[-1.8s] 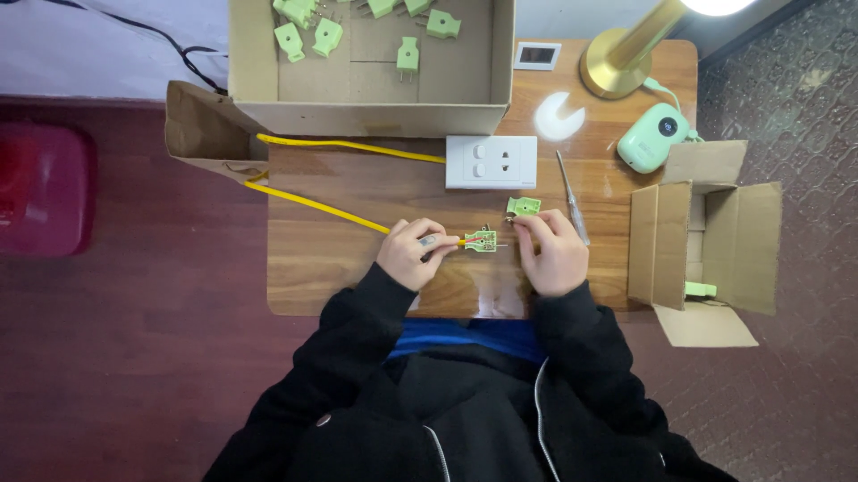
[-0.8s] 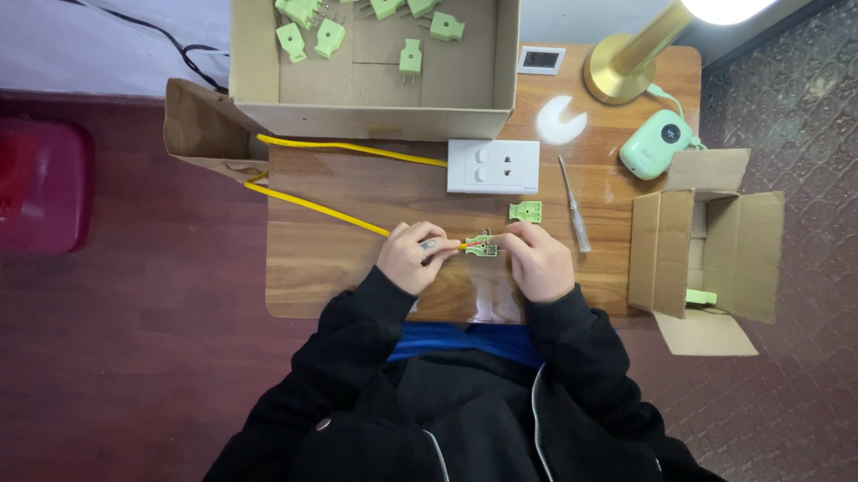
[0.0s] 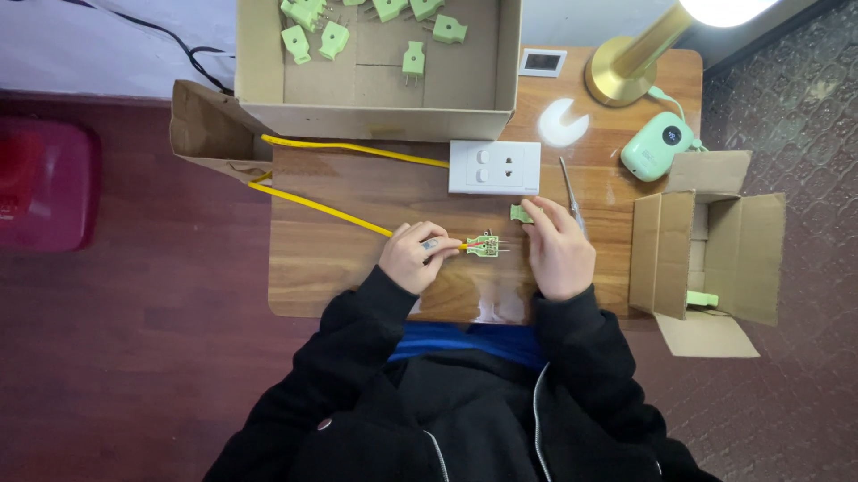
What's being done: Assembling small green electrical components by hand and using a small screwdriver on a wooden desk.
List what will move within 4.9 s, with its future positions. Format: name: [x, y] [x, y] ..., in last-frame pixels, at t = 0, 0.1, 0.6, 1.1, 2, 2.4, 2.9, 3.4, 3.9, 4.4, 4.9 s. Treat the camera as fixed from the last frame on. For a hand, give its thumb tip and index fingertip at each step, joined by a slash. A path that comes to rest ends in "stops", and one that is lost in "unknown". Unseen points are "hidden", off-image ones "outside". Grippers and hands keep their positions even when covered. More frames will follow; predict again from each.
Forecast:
green plug cover: [523, 213] [522, 212] [522, 225] [521, 225] [483, 246] [485, 249] stops
yellow cable: [326, 210] [326, 209] [326, 210] [325, 209] [327, 209] [329, 210] [334, 214] [337, 219] stops
left hand: [458, 248]/[456, 247] [459, 247]/[456, 247] [458, 248]/[456, 248] [458, 247]/[455, 247] [458, 248]/[455, 249] [474, 254]/[472, 237] [480, 257]/[485, 243] [481, 256]/[484, 255] [483, 261]/[486, 258] [473, 237]/[472, 243] [464, 234]/[461, 230]
right hand: [529, 220]/[525, 206] [527, 220]/[526, 205] [521, 229]/[527, 215] [519, 236]/[532, 217] [486, 256]/[487, 238] [486, 257]/[490, 248] [496, 254]/[495, 242] [492, 261]/[497, 259] [489, 260]/[490, 243] stops

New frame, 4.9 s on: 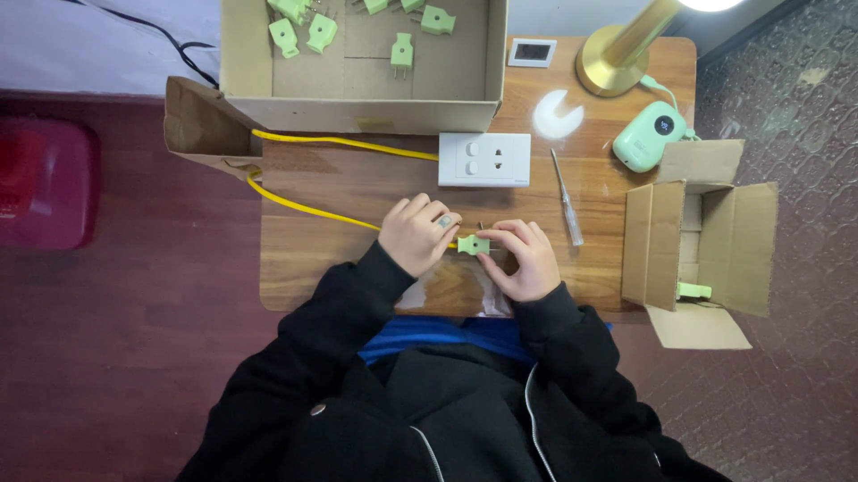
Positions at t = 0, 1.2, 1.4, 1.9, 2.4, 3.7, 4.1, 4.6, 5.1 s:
green plug body with metal prongs: [475, 246] [480, 246] [480, 246] [476, 245] [479, 245] [469, 204] stops
green plug cover: [475, 245] [480, 245] [480, 245] [476, 244] [479, 244] [469, 206] stops
yellow cable: [323, 214] [327, 214] [325, 215] [324, 215] [324, 213] [312, 226] stops
left hand: [454, 226]/[451, 222] [473, 253]/[468, 243] [473, 255]/[467, 247] [464, 252]/[462, 247] [463, 248]/[467, 246] [470, 213]/[468, 205] stops
right hand: [479, 254]/[480, 236] [479, 252]/[479, 234] [479, 252]/[479, 234] [478, 253]/[479, 237] [479, 255]/[485, 239] [487, 221]/[488, 224] [488, 219]/[487, 223] [480, 212]/[479, 212] [478, 211]/[476, 210]

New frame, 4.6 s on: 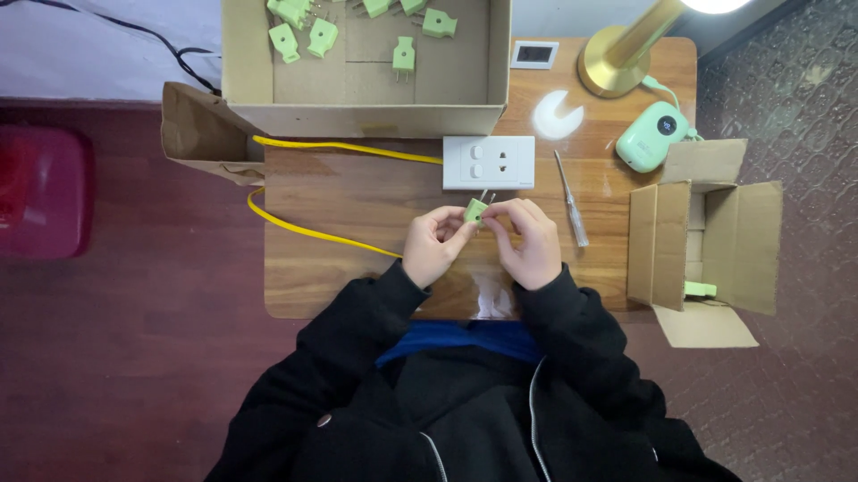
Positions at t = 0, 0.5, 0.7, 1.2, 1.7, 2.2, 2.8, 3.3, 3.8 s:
small clear-handled screwdriver: [571, 201] [571, 201] [571, 201] [572, 203] [554, 239] [526, 246] [521, 240] stops
right hand: [486, 217]/[485, 217] [484, 216]/[482, 215] [501, 216]/[500, 209] [570, 221]/[587, 224] [574, 252]/[575, 245] [544, 256]/[538, 249] [530, 255]/[525, 231] [532, 248]/[525, 233] [531, 247]/[527, 221]

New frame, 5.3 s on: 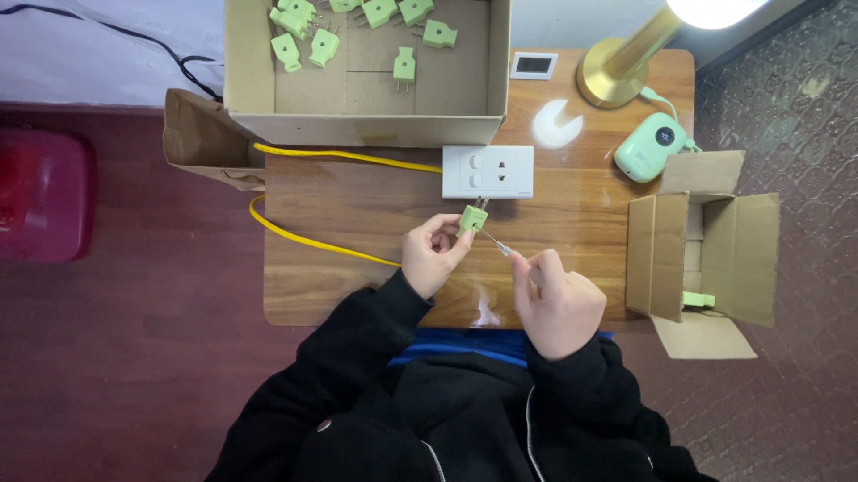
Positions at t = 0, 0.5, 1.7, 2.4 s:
small clear-handled screwdriver: [511, 254] [518, 249] [527, 249] [568, 220]
right hand: [516, 258]/[531, 281] [526, 260]/[528, 256] [537, 246]/[546, 261] [576, 237]/[584, 228]

